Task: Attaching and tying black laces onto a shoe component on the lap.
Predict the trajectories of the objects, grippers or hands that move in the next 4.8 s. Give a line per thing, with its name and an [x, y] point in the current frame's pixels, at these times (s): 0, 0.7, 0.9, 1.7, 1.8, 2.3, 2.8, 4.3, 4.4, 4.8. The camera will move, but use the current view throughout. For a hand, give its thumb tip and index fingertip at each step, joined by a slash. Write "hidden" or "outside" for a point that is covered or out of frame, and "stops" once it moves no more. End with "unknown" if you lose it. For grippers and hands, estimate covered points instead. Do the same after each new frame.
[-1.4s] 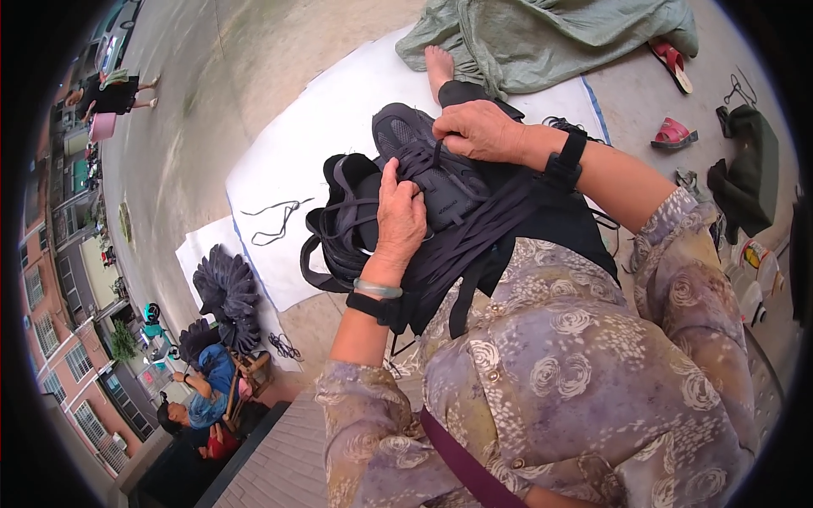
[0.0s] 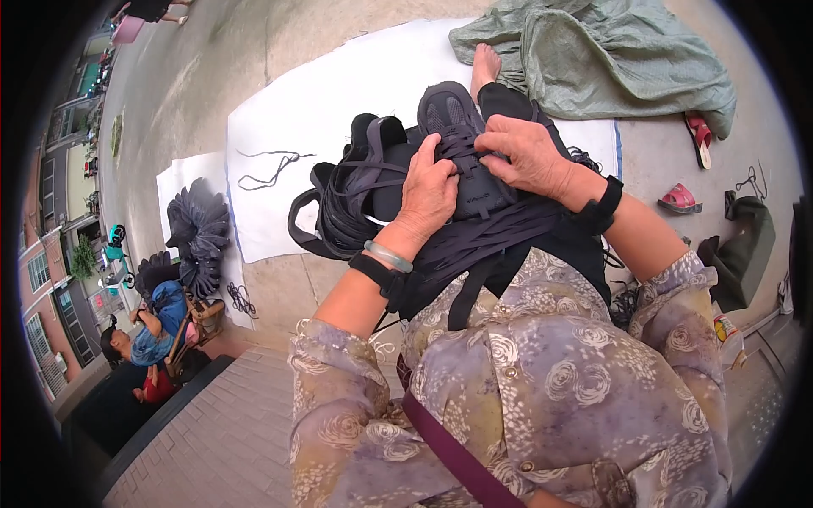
flat black shoelace: [460, 147] [494, 155] [480, 154] [481, 151] [477, 152] [465, 151] [463, 150] [458, 162] stops
left hand: [452, 177]/[451, 169] [436, 165]/[435, 157] [425, 165]/[424, 156] [447, 172]/[442, 159] [449, 174]/[442, 166] [452, 180]/[454, 170] [453, 179]/[454, 166] [337, 203]/[333, 187] [364, 195]/[363, 175] [394, 179]/[396, 179]
right hand: [491, 161]/[486, 150] [614, 138]/[611, 137] [543, 152]/[544, 147] [581, 111]/[580, 107] [541, 120]/[533, 111] [493, 172]/[487, 165] [486, 165]/[484, 158] [518, 147]/[507, 132] [516, 143]/[506, 128] [497, 129]/[494, 120]

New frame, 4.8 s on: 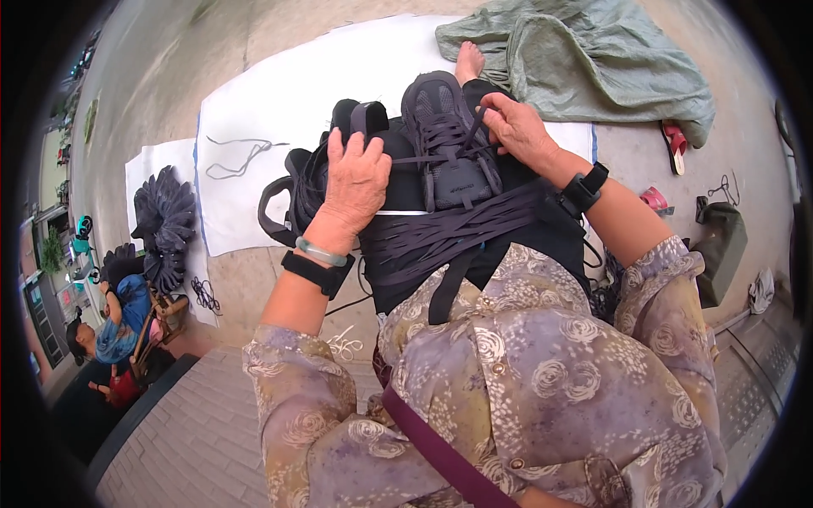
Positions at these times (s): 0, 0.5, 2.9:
left hand: [374, 167]/[376, 168] [291, 204]/[291, 208] [175, 210]/[185, 222]
right hand: [482, 123]/[478, 114] [504, 142]/[504, 136] [667, 78]/[668, 87]

